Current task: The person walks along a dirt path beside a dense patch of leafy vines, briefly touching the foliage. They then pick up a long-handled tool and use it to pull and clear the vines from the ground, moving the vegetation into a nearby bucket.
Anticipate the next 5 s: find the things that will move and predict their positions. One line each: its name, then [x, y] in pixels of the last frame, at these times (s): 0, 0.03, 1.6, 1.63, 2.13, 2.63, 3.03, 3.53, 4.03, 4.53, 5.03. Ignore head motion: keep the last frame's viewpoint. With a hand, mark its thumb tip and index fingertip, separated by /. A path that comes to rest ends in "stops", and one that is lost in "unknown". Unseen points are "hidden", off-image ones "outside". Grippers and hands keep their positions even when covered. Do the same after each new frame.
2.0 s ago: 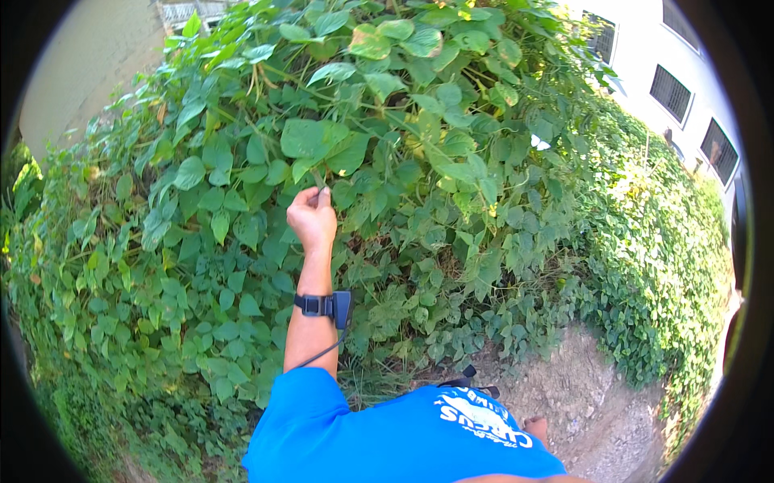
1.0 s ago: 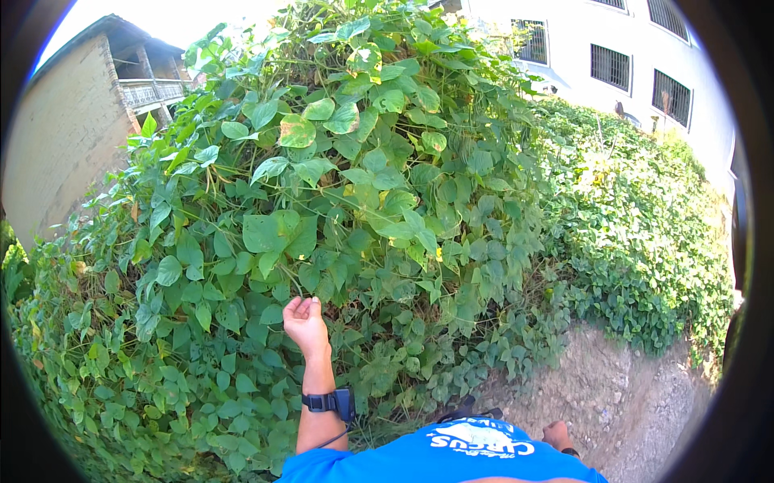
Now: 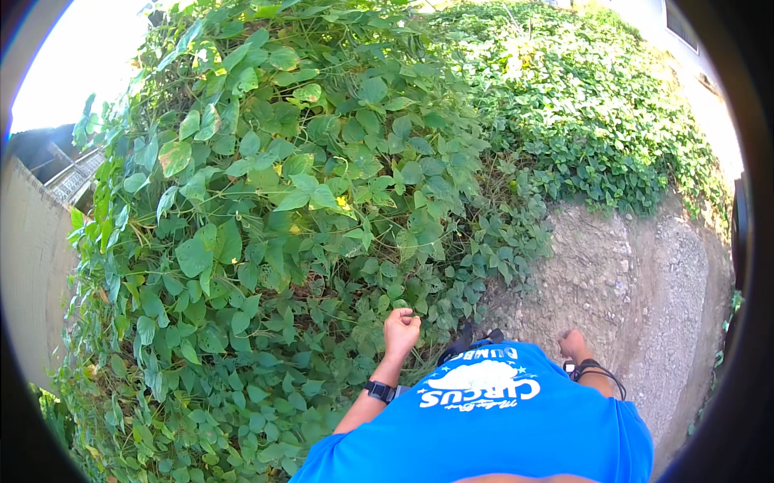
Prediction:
left hand: [416, 316]/[411, 315] [418, 317]/[413, 315] [471, 369]/[461, 367] [471, 370]/[460, 369] [470, 360]/[462, 359] [426, 405]/[425, 414] [436, 395]/[435, 404] [426, 420]/[424, 427] [417, 429]/[418, 429] [410, 443]/[408, 446] [409, 440]/[414, 436]
right hand: [561, 340]/[562, 346] [561, 342]/[562, 348] [579, 350]/[580, 354] [579, 349]/[580, 353] [582, 358]/[581, 364] [579, 358]/[579, 362] [576, 351]/[577, 356] [571, 368]/[573, 372] [556, 352]/[560, 354] [539, 328]/[540, 327] [547, 338]/[548, 337]

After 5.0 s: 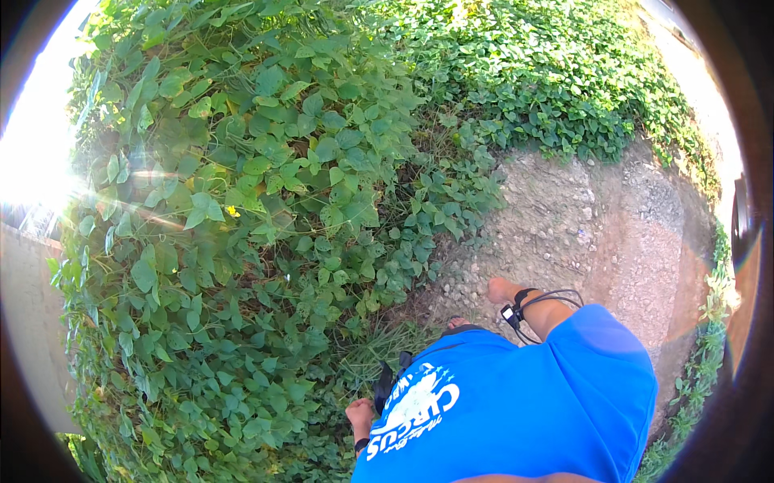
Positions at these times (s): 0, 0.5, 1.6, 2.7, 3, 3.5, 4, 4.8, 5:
left hand: [365, 405]/[369, 401] [380, 404]/[382, 405] [373, 373]/[375, 374] [397, 344]/[399, 347] [412, 310]/[410, 313] [450, 291]/[447, 293] [414, 311]/[412, 312] [397, 334]/[395, 336] [421, 343]/[418, 344]
right hand: [492, 298]/[495, 297] [485, 283]/[487, 280] [508, 294]/[509, 294] [550, 383]/[549, 388] [552, 367]/[551, 370] [545, 409]/[540, 414] outside [519, 445]/[516, 448] [511, 454]/[509, 458]

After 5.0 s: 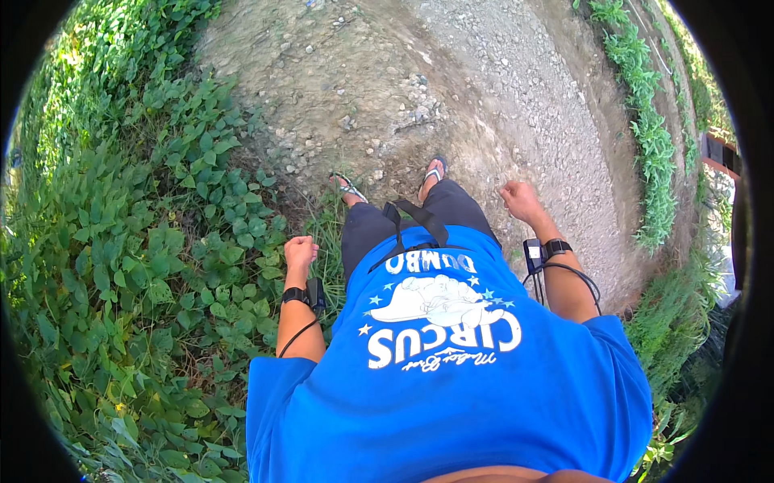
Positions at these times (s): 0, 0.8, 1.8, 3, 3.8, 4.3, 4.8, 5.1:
left hand: [310, 237]/[312, 240] [389, 201]/[387, 201] [453, 143]/[448, 146] [493, 78]/[487, 79] [437, 34]/[437, 43] [421, 42]/[421, 51] [387, 23]/[393, 30] outside
right hand: [501, 189]/[504, 192] [567, 202]/[566, 205] [598, 173]/[597, 179] [590, 112]/[591, 117] [565, 29]/[568, 35] outside outside outside

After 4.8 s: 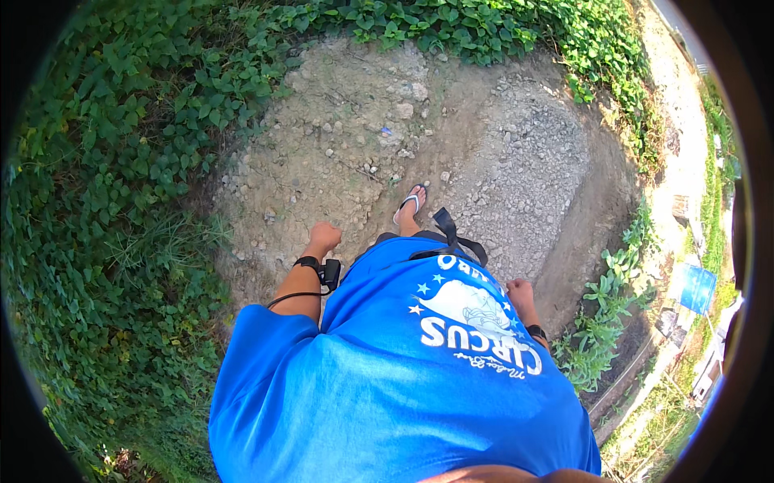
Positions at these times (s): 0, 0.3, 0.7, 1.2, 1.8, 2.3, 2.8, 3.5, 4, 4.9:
left hand: [336, 230]/[335, 237] [381, 170]/[380, 177] [371, 160]/[365, 166] [452, 59]/[447, 60] [489, 47]/[487, 46] [550, 45]/[548, 45] [545, 47]/[544, 45] [551, 47]/[547, 43] [547, 50]/[544, 50] [535, 45]/[535, 47]
right hand: [509, 281]/[508, 288] [544, 221]/[542, 227] [541, 224]/[540, 231] [568, 162]/[565, 169] [527, 197]/[521, 205] [536, 180]/[528, 183] [516, 172]/[507, 174] [524, 177]/[515, 178] [514, 180]/[500, 178] [514, 189]/[506, 192]

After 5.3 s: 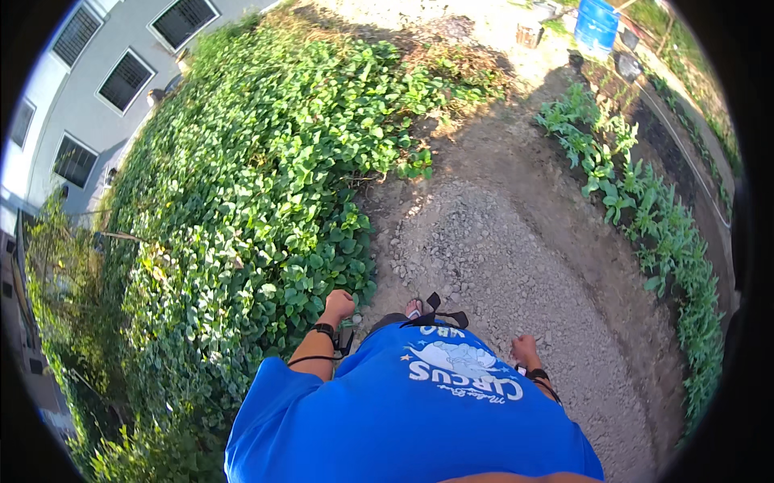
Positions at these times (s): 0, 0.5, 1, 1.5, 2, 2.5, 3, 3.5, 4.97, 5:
left hand: [349, 305]/[351, 302] [339, 363]/[339, 367] [331, 316]/[333, 315] [312, 344]/[316, 348] [324, 339]/[328, 342] [321, 330]/[324, 330] [324, 344]/[327, 344] [308, 359]/[313, 359] [220, 401]/[222, 401] [214, 400]/[216, 399]
right hand: [513, 342]/[512, 349] [498, 290]/[501, 296] [458, 253]/[463, 257] [412, 223]/[417, 226] [366, 196]/[373, 195] [351, 192]/[358, 191] [330, 196]/[337, 192] [280, 211]/[285, 210] [187, 292]/[189, 290] [184, 292]/[187, 290]

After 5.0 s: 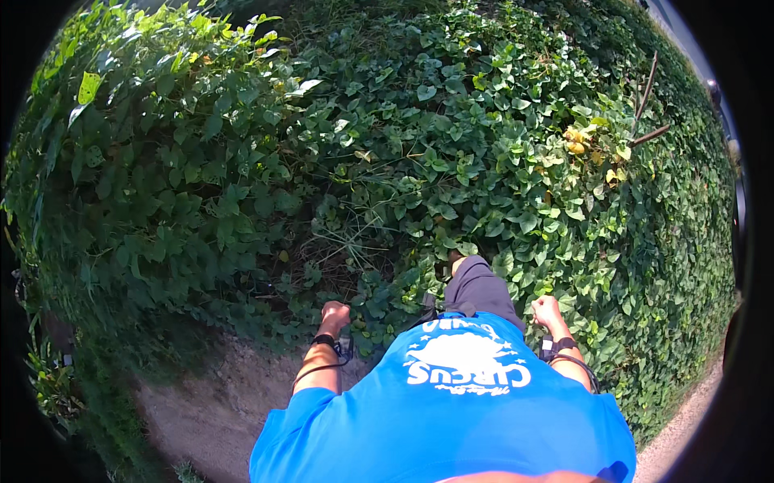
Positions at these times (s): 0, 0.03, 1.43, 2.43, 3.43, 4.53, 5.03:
left hand: [349, 313]/[350, 317] [352, 297]/[353, 302] [442, 57]/[437, 62] outside outside outside outside
right hand: [535, 306]/[535, 312] [536, 299]/[537, 304] [564, 21]/[566, 25] outside outside outside outside

